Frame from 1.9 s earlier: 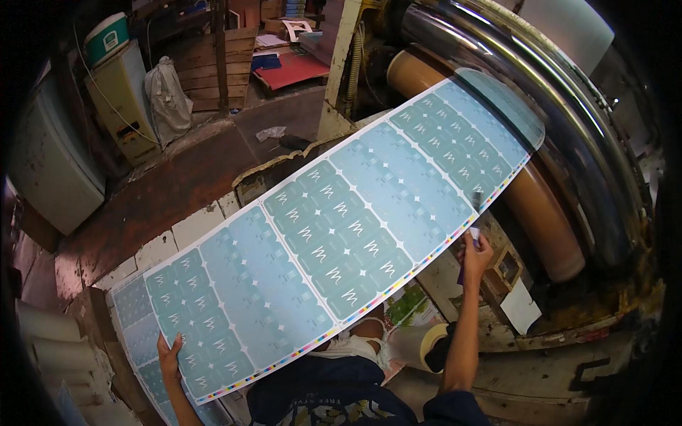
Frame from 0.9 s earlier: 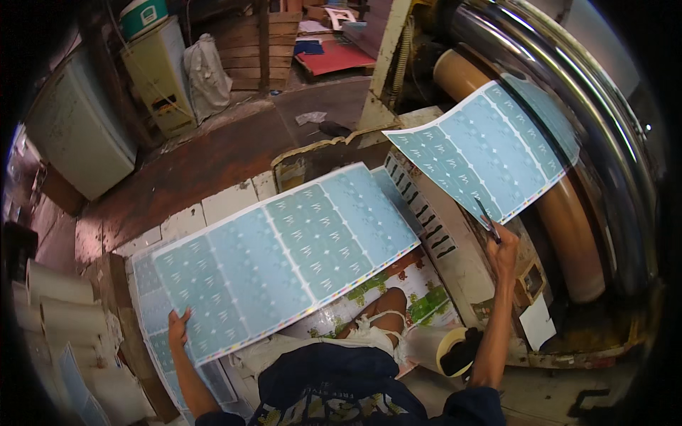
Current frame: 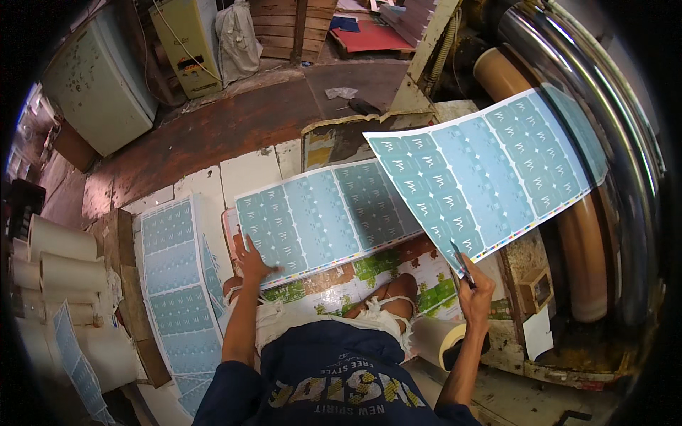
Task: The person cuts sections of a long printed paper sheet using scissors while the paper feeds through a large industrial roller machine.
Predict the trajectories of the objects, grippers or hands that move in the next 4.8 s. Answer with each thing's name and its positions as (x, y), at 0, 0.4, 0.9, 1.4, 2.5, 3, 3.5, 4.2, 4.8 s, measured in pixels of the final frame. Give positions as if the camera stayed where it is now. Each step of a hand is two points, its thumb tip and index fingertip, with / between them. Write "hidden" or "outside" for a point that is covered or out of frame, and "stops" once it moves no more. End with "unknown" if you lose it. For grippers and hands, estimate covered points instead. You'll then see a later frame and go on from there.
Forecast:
purple-handled knife: (462, 264) (461, 269) (445, 270) (559, 205) (453, 238) (482, 231) (463, 257) (443, 281) (425, 289)
blue-green printed sheet: (336, 218) (332, 207) (335, 190) (335, 190) hidden hidden hidden hidden hidden
blue-green printed sheet: (490, 170) (498, 160) (504, 160) (490, 163) (316, 229) (298, 236) (324, 228) (328, 225) (321, 224)
blue-green printed sheet: hidden hidden hidden (592, 111) (461, 179) (471, 172) (456, 191) (454, 197) (458, 197)
left hand: (269, 260)/(242, 231) (273, 280)/(255, 248) (369, 250)/(348, 235) (401, 243)/(394, 237) (228, 293)/(230, 285) (215, 296)/(217, 291) (252, 266)/(251, 263) (274, 289)/(250, 261) (281, 285)/(254, 255)
right hand: (466, 275)/(463, 252) (462, 278)/(458, 255) (454, 278)/(445, 255) (559, 211)/(553, 210) (467, 256)/(466, 231) (489, 249)/(483, 224) (467, 264)/(460, 245) (447, 282)/(441, 266) (431, 294)/(423, 275)

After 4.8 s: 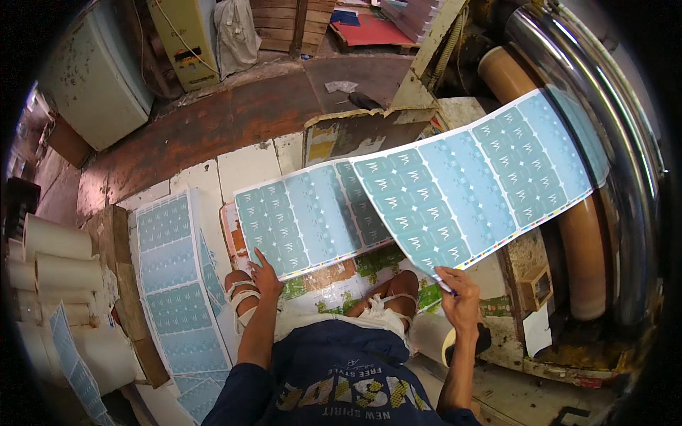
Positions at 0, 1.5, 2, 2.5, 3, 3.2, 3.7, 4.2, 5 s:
purple-handled knife: (441, 282) (548, 225) (545, 214) (530, 201) (466, 239) (444, 250) (417, 259) (402, 270) (363, 298)
blue-green printed sheet: (325, 216) (255, 199) hidden hidden hidden hidden hidden hidden hidden
blue-green printed sheet: (480, 181) (420, 203) (384, 218) (360, 214) (305, 228) (314, 225) (311, 222) (301, 222) (275, 226)
blue-green printed sheet: hidden (553, 140) (540, 145) (533, 149) (487, 176) (470, 179) (459, 182) (457, 183) (454, 191)
left hand: (282, 281)/(254, 249) (282, 280)/(279, 268) (252, 292)/(248, 282) (239, 297)/(236, 288) (234, 272)/(233, 267) (250, 263)/(249, 259) (269, 275)/(236, 260) (262, 284)/(238, 256) (324, 269)/(335, 272)
right hand: (447, 287)/(439, 267) (553, 220)/(546, 220) (548, 231)/(564, 210) (536, 222)/(535, 200) (465, 256)/(468, 239) (443, 266)/(446, 247) (417, 276)/(425, 253) (406, 287)/(411, 266) (370, 302)/(366, 284)

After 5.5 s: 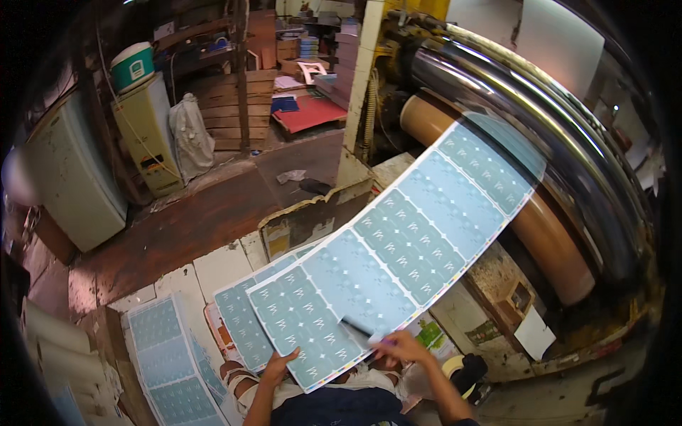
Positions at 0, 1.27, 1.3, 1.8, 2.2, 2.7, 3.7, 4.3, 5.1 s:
purple-handled knife: (368, 335) (478, 250) (476, 251) (439, 274) (437, 282) (434, 292) (399, 329) (520, 219) (454, 281)
blue-green printed sheet: (375, 261) (327, 294) (326, 296) (279, 319) (308, 293) (315, 281) (279, 293) stops
blue-green printed sheet: (488, 162) (479, 172) (476, 175) (444, 207) (447, 207) (452, 202) (448, 205) (427, 228) (322, 309)
blue-green printed sheet: hidden hidden hidden hidden hidden hidden hidden (505, 146) (443, 216)
left hand: (300, 351)/(298, 343) (219, 379)/(217, 371) (217, 379)/(214, 372) (203, 377)/(199, 372) (241, 343)/(237, 337) (278, 354)/(244, 323) (346, 300)/(357, 298) (339, 323)/(334, 316) (245, 374)/(241, 365)
right hand: (376, 346)/(377, 353) (495, 256)/(491, 232) (494, 257)/(488, 234) (451, 285)/(443, 271) (448, 290)/(441, 276) (443, 301)/(437, 285) (406, 334)/(393, 317) (523, 216)/(517, 217) (458, 292)/(468, 275)

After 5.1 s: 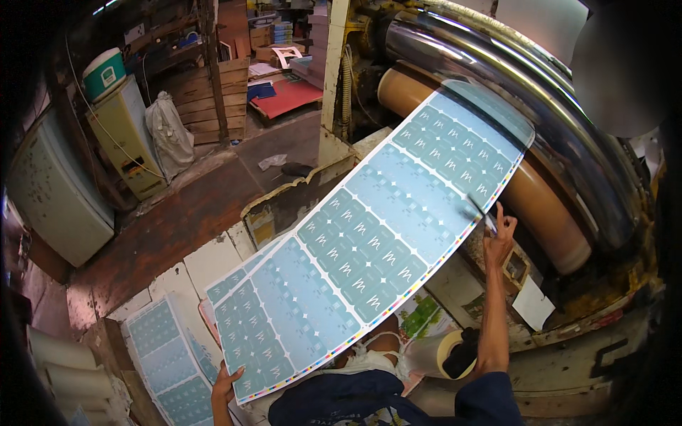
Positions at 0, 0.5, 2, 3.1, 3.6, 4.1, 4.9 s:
purple-handled knife: (485, 216) (479, 203) (445, 280) (363, 345) (507, 197) (516, 179) (498, 181)
blue-green printed sheet: (330, 272) (316, 280) (303, 270) (247, 295) (247, 295) (247, 295) hidden
blue-green printed sheet: (460, 144) (461, 146) (464, 166) (432, 193) (398, 209) (421, 196) (339, 267)
blue-green printed sheet: hidden hidden hidden hidden (486, 109) (486, 109) (472, 134)
left hand: (242, 370)/(236, 359) (236, 379)/(229, 371) (272, 369)/(233, 334) (316, 317)/(331, 313) (296, 346)/(296, 337) (303, 340)/(298, 327) (246, 382)/(241, 372)
right hand: (490, 230)/(500, 205) (495, 214)/(485, 200) (459, 287)/(451, 273) (379, 347)/(367, 333) (511, 194)/(503, 198) (512, 186)/(510, 190) (508, 194)/(499, 180)

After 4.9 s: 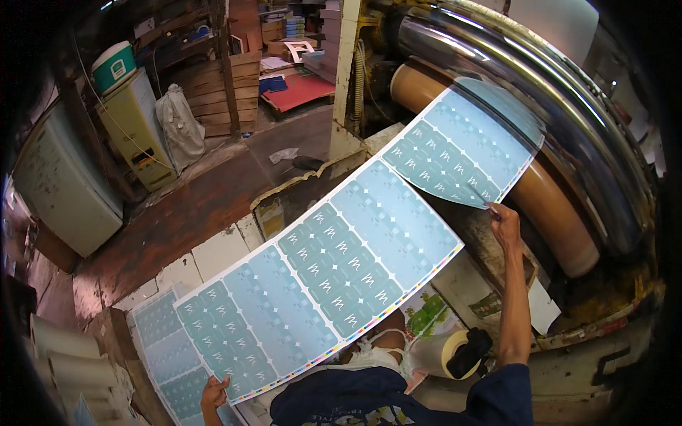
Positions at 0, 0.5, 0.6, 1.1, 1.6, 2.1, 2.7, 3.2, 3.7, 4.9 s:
purple-handled knife: (487, 203) (448, 249) (452, 255) (435, 276) (396, 299) (358, 331) (432, 265) (527, 195) (527, 194) (443, 244)
blue-green printed sheet: (311, 285) (274, 298) (287, 292) (290, 284) (277, 288) (236, 292) (236, 292) (236, 292) (236, 292) hidden
blue-green printed sheet: (464, 149) (441, 175) (441, 182) (437, 193) (426, 197) (405, 216) (389, 220) (387, 225) (380, 236) (260, 301)
blue-green printed sheet: hidden hidden hidden hidden hidden hidden hidden (497, 121) (497, 121) (441, 162)
left hand: (228, 379)/(225, 370) (224, 357)/(221, 348) (233, 348)/(230, 340) (255, 349)/(222, 327) (249, 355)/(228, 328) (304, 315)/(304, 311) (300, 321)/(294, 311) (278, 333)/(267, 318) (267, 349)/(258, 332) (207, 354)/(203, 347)
right hand: (497, 219)/(488, 203) (462, 267)/(456, 252) (463, 273)/(459, 259) (443, 293)/(440, 277) (409, 307)/(403, 287) (377, 338)/(367, 316) (441, 275)/(436, 275) (530, 187)/(523, 190) (520, 194)/(528, 189) (453, 264)/(449, 244)

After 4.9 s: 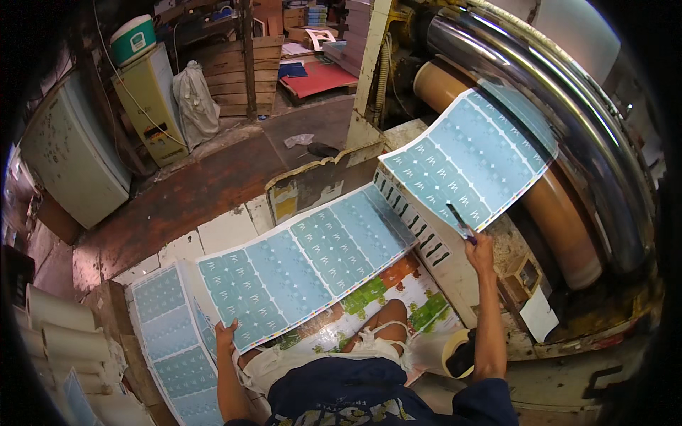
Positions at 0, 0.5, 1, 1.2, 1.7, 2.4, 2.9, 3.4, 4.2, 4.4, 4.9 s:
purple-handled knife: (462, 225) (422, 263) (414, 280) (403, 283) (382, 297) (351, 319) (525, 196) (512, 230) (488, 205) (477, 215) (460, 234)
blue-green printed sheet: (307, 264) (296, 264) (300, 260) (285, 263) (275, 270) (281, 220) (281, 220) (281, 220) (281, 220) (281, 220) hidden
blue-green printed sheet: (469, 160) (429, 192) (439, 194) (436, 189) (438, 197) (412, 205) (390, 222) (353, 249) (310, 268) (302, 266) (326, 246)
blue-green printed sheet: hidden hidden hidden hidden hidden (511, 114) (511, 114) (511, 114) (483, 140) (479, 148) (473, 154)
left hand: (236, 320)/(231, 314) (249, 307)/(221, 293) (265, 333)/(239, 306) (254, 336)/(231, 310) (275, 335)/(235, 309) (324, 284)/(321, 277) (278, 292)/(271, 284) (235, 321)/(231, 312) (202, 338)/(197, 333) (213, 324)/(208, 319) (250, 286)/(245, 281)
right hand: (470, 242)/(467, 225) (428, 277)/(427, 255) (422, 295)/(420, 273) (410, 300)/(408, 279) (393, 312)/(386, 294) (361, 330)/(357, 313) (531, 188)/(521, 190) (500, 230)/(506, 227) (497, 219)/(486, 199) (484, 229)/(476, 209) (466, 247)/(458, 226)

